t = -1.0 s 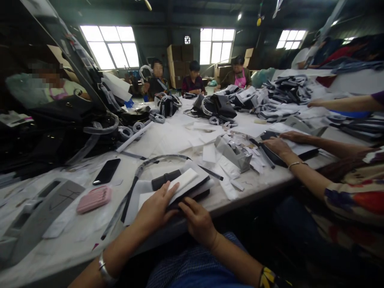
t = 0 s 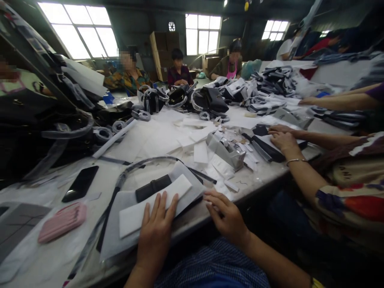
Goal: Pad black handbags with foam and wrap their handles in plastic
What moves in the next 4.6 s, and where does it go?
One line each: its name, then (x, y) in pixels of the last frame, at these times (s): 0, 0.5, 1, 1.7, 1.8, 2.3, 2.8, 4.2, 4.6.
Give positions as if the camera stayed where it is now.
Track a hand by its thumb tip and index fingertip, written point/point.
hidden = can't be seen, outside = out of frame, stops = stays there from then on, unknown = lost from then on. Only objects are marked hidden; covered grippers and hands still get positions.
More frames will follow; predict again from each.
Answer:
black handbag with white foam padding: (153, 206) (151, 204) (143, 200) (139, 194) (139, 195) (137, 199) (138, 196) (162, 209) (164, 212)
narrow translucent wrapping strip: (221, 187) (221, 187) (221, 187) (221, 187) (221, 195) (200, 229) (201, 241) stops
left hand: (165, 216)/(176, 197) (172, 218)/(174, 199) (153, 215)/(153, 195) (144, 206)/(131, 191) (143, 207)/(131, 191) (145, 205)/(133, 190) (145, 207)/(131, 191) (172, 226)/(184, 205) (170, 231)/(183, 210)
right hand: (209, 205)/(202, 197) (200, 202)/(203, 195) (208, 174)/(205, 171) (212, 161)/(203, 161) (208, 190)/(198, 189) (209, 201)/(209, 184) (185, 200)/(181, 182) (174, 170)/(172, 171) (170, 167)/(172, 164)

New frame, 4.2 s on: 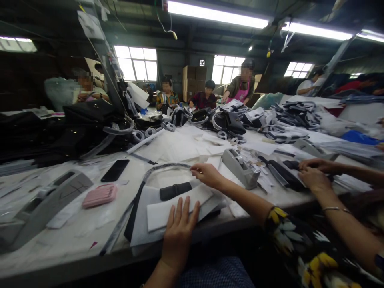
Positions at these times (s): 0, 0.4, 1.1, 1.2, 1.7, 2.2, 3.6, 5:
white tissue wrapping strip: (196, 170) (192, 167) (192, 167) (195, 162) (203, 206) (206, 210) (202, 197) (204, 199)
left hand: (186, 219)/(199, 203) (184, 223)/(197, 207) (180, 218)/(195, 204) (180, 217)/(194, 203) (183, 213)/(192, 200) (199, 221)/(197, 194) (199, 211)/(203, 200) (198, 211)/(204, 199)
right hand: (193, 173)/(191, 174) (187, 172)/(189, 170) (191, 164)/(191, 159) (196, 168)/(195, 166) (212, 212)/(202, 208) (216, 215)/(205, 212) (209, 207)/(202, 203) (217, 229)/(209, 228)

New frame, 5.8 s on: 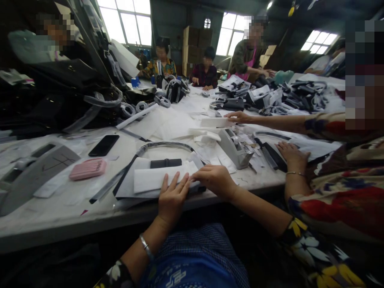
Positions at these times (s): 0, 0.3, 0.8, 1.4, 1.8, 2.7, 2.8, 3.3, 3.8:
black handbag with white foam padding: (163, 178) (162, 179) (159, 180) (160, 178) (160, 178) (160, 179) (160, 179) (159, 179) (156, 182)
white tissue wrapping strip: (192, 173) (190, 173) (188, 172) (191, 172) (191, 172) (191, 172) (191, 172) (189, 172) (184, 171)
piece of clear tape: hidden hidden hidden hidden (250, 142) (255, 164) (259, 167) (216, 185) (187, 173)
left hand: (187, 188)/(192, 180) (187, 188)/(190, 181) (182, 191)/(191, 182) (182, 192)/(192, 182) (182, 192)/(191, 182) (182, 194)/(191, 182) (183, 194)/(192, 182) (184, 192)/(192, 182) (183, 190)/(191, 181)
right hand: (196, 178)/(192, 181) (189, 177)/(191, 177) (188, 177)/(191, 170) (235, 141)/(239, 147) (251, 137)/(251, 142) (254, 160)/(254, 163) (258, 162)/(258, 165) (219, 191)/(216, 191) (190, 181)/(194, 181)

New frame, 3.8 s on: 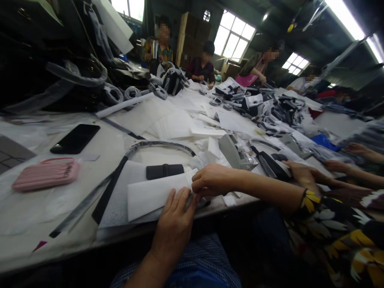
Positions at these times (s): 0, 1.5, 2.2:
black handbag with white foam padding: (155, 197) (159, 192) (163, 189)
left hand: (190, 208)/(198, 195) (185, 212)/(200, 198) (127, 210)/(158, 197)
right hand: (197, 196)/(201, 195) (187, 158)/(187, 157) (191, 193)/(182, 186)

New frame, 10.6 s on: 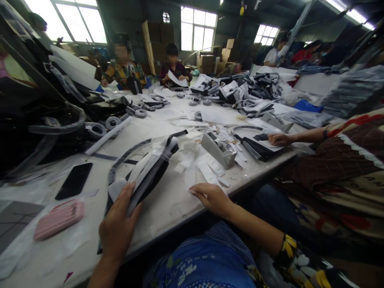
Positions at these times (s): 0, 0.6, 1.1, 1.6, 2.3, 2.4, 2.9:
black handbag with white foam padding: (143, 176) (145, 174) (143, 170) (139, 172) (132, 171) (132, 170) (134, 167)
white tissue wrapping strip: (162, 153) (164, 152) (162, 149) (159, 149) (149, 145) stops
thin translucent wrapping sheet: (191, 170) (191, 158) (192, 175) (177, 170) (159, 200) (161, 196) (159, 203)
left hand: (139, 199)/(131, 182) (142, 197)/(138, 181) (140, 195)/(137, 178) (138, 194)/(135, 177) (132, 191)/(124, 174) (131, 191)/(125, 174) (128, 190)/(120, 174)
right hand: (192, 194)/(188, 194) (189, 160)/(188, 153) (188, 166)/(193, 153) (181, 172)/(178, 162) (155, 201)/(149, 187) (154, 187)/(146, 181) (149, 202)/(144, 188)

